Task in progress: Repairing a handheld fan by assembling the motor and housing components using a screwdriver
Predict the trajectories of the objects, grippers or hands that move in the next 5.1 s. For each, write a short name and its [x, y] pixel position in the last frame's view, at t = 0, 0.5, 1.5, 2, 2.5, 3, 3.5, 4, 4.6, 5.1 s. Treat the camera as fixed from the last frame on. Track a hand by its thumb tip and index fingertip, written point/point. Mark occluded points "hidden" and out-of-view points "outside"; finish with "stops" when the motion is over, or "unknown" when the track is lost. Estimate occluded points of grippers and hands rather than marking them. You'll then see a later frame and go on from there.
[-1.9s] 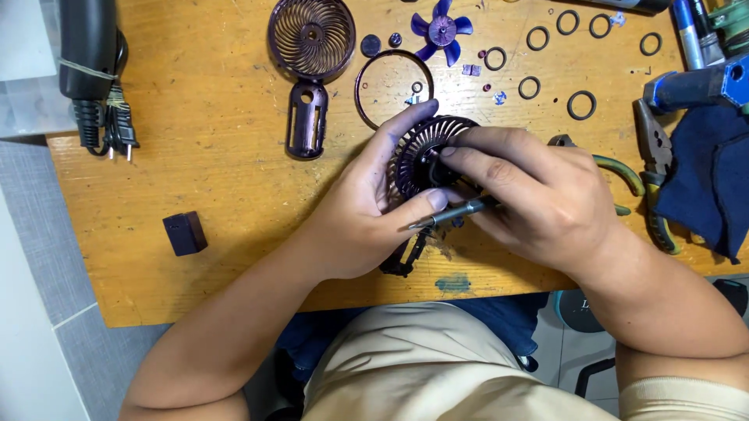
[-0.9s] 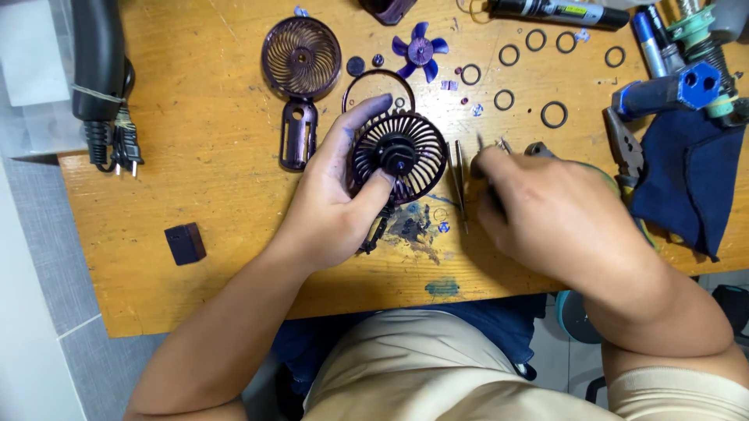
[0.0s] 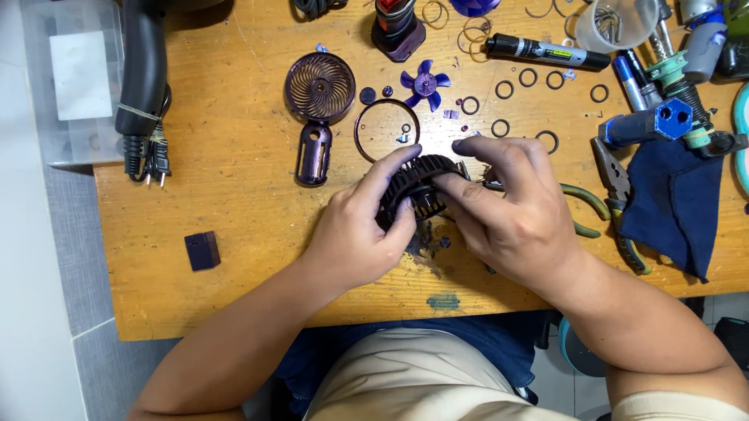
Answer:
dark purple fan housing with motor and handle: [418, 193] [426, 194] [432, 187] [426, 194] [421, 197] [422, 198] [417, 189] [421, 185] stops
left hand: [407, 205]/[415, 147] [412, 210]/[421, 154] [403, 195]/[416, 142] [403, 199]/[409, 154] [396, 202]/[409, 158] [395, 199]/[409, 156] [398, 194]/[396, 150] [398, 195]/[394, 149] [396, 199]/[390, 151] [411, 190]/[407, 140]
right hand: [449, 189]/[441, 170] [449, 194]/[478, 179] [455, 194]/[458, 148] [449, 201]/[454, 158] [444, 204]/[452, 162] [446, 203]/[457, 159] [444, 190]/[440, 165] [441, 202]/[440, 171] [441, 188]/[434, 174] [447, 183]/[442, 165]

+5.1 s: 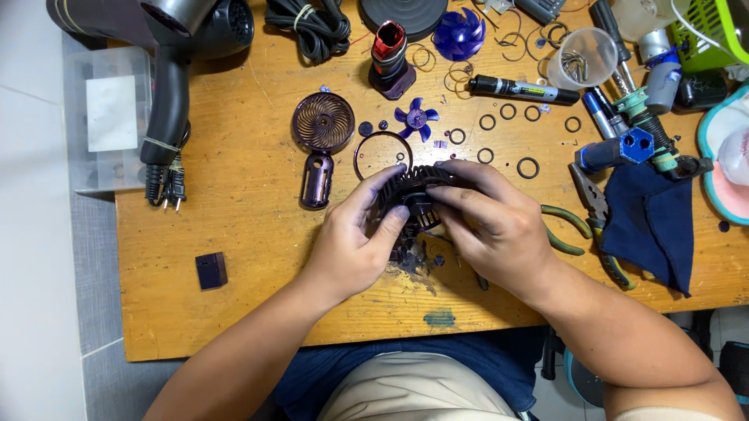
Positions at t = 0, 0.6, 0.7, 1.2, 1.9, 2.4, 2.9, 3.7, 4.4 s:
dark purple fan housing with motor and handle: [412, 206] [417, 212] [416, 215] [412, 222] [414, 225] [419, 221] [426, 225] [427, 227] [414, 226]
left hand: [404, 212]/[400, 169] [397, 222]/[392, 188] [396, 224]/[394, 189] [391, 230]/[388, 192] [385, 231]/[390, 195] [391, 231]/[394, 192] [402, 235]/[400, 199] [405, 234]/[400, 201] [396, 220]/[395, 188]
right hand: [437, 207]/[431, 190] [442, 217]/[431, 202] [442, 222]/[431, 206] [435, 238]/[429, 217] [435, 242]/[431, 219] [442, 224]/[440, 187] [444, 233]/[452, 190] [446, 232]/[451, 190] [438, 223]/[429, 201]

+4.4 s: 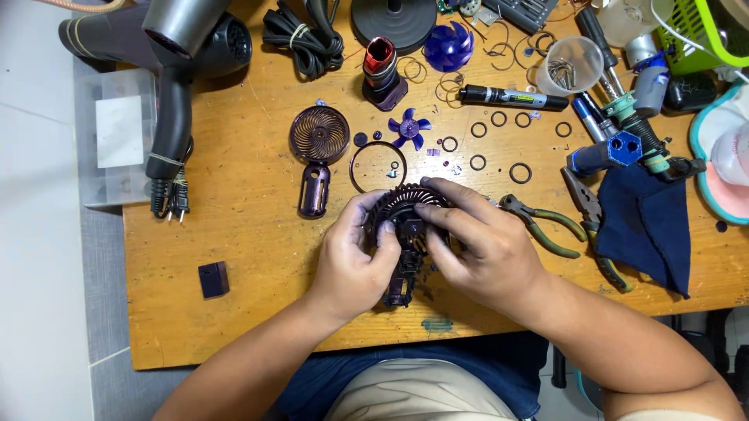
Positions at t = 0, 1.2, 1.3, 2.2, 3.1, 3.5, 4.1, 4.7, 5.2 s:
dark purple fan housing with motor and handle: [407, 232] [407, 236] [407, 235] [383, 254] [382, 263] [413, 282] [438, 277] [438, 255] [442, 258]
left hand: [389, 226]/[388, 195] [396, 236]/[393, 204] [394, 234]/[392, 203] [390, 234]/[410, 217] [382, 251]/[402, 203] [377, 299]/[413, 231] [387, 256]/[403, 256] [407, 246]/[418, 251] [401, 252]/[425, 235]
right hand: [430, 228]/[420, 207] [414, 242]/[428, 212] [418, 241]/[421, 211] [415, 272]/[405, 248] [417, 277]/[416, 259] [451, 286]/[452, 261] [486, 270]/[449, 256] [437, 265]/[425, 216] [439, 265]/[434, 204]

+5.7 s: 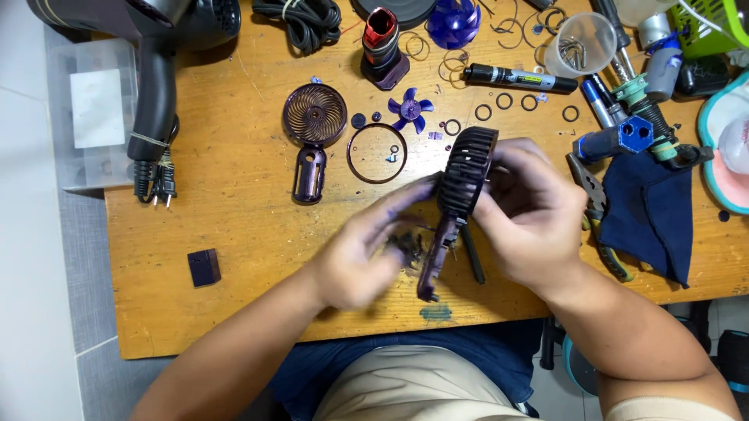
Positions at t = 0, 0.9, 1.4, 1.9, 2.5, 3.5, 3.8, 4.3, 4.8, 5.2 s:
dark purple fan housing with motor and handle: [458, 199] [400, 189] [389, 199] [393, 193] [394, 182] [384, 217] [391, 204] [405, 192] [414, 189] [413, 193]
left hand: [401, 250]/[425, 186] [404, 215]/[396, 155] [382, 194]/[379, 164] [406, 210]/[406, 173] [401, 191]/[399, 161] [413, 237]/[406, 148] [399, 239]/[407, 165] [399, 229]/[416, 176] [422, 254]/[424, 180] [422, 257]/[426, 198]
right hand: [471, 190]/[481, 154] [433, 199]/[436, 164] [419, 219]/[424, 183] [423, 218]/[434, 186] [426, 199]/[431, 175] [424, 204]/[407, 191] [431, 214]/[416, 193] [442, 202]/[432, 197] [454, 197]/[447, 197] [449, 201]/[450, 195]

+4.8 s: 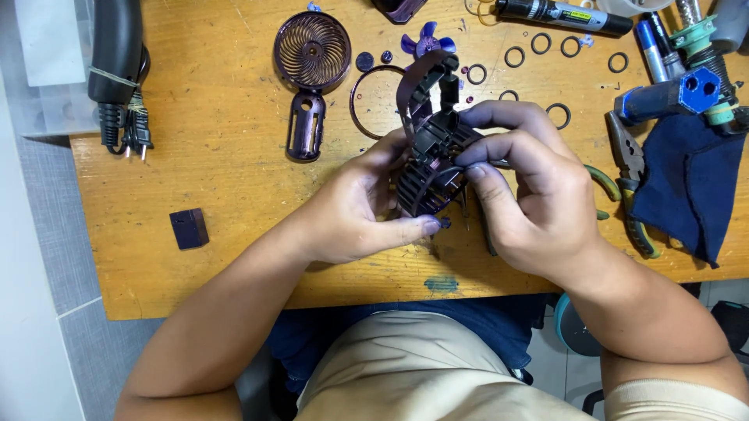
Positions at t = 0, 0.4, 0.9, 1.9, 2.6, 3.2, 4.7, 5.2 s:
dark purple fan housing with motor and handle: [431, 150] [429, 154] [416, 170] [411, 125] [425, 135] [427, 137] [424, 119] [421, 114]
left hand: [435, 226]/[441, 139] [434, 228]/[442, 160] [432, 231]/[437, 155] [423, 194]/[409, 104] [438, 211]/[416, 109] [437, 213]/[424, 108] [397, 169]/[398, 107] [399, 167]/[396, 111]
right hand: [479, 161]/[469, 161] [473, 165]/[474, 158] [463, 173]/[470, 157] [485, 164]/[466, 169] [446, 176]/[445, 169] [437, 181]/[447, 175] [441, 166]/[447, 170] [447, 158]/[452, 164]

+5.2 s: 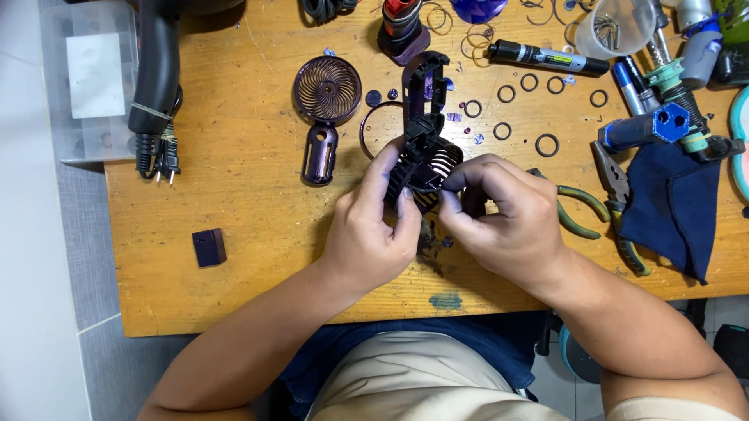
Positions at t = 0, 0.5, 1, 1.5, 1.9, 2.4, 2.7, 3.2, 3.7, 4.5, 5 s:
dark purple fan housing with motor and handle: [423, 146] [436, 163] [432, 165] [428, 165] [424, 165] [418, 158] [421, 160] [425, 162] [425, 161] [419, 168] [417, 166]
left hand: [403, 192]/[400, 144] [412, 203]/[417, 151] [415, 205]/[406, 160] [413, 207]/[403, 157] [413, 204]/[405, 152] [404, 199]/[403, 145] [402, 200]/[405, 145] [411, 202]/[411, 148] [410, 202]/[411, 149] [396, 192]/[401, 170] [396, 189]/[403, 169]
right hand: [446, 184]/[451, 189] [462, 171]/[463, 177] [457, 177]/[468, 167] [451, 172]/[456, 170] [450, 173]/[448, 167] [428, 192]/[438, 163] [424, 191]/[441, 164] [430, 193]/[440, 167] [428, 204]/[433, 168] [422, 205]/[433, 175] [420, 201]/[421, 182]

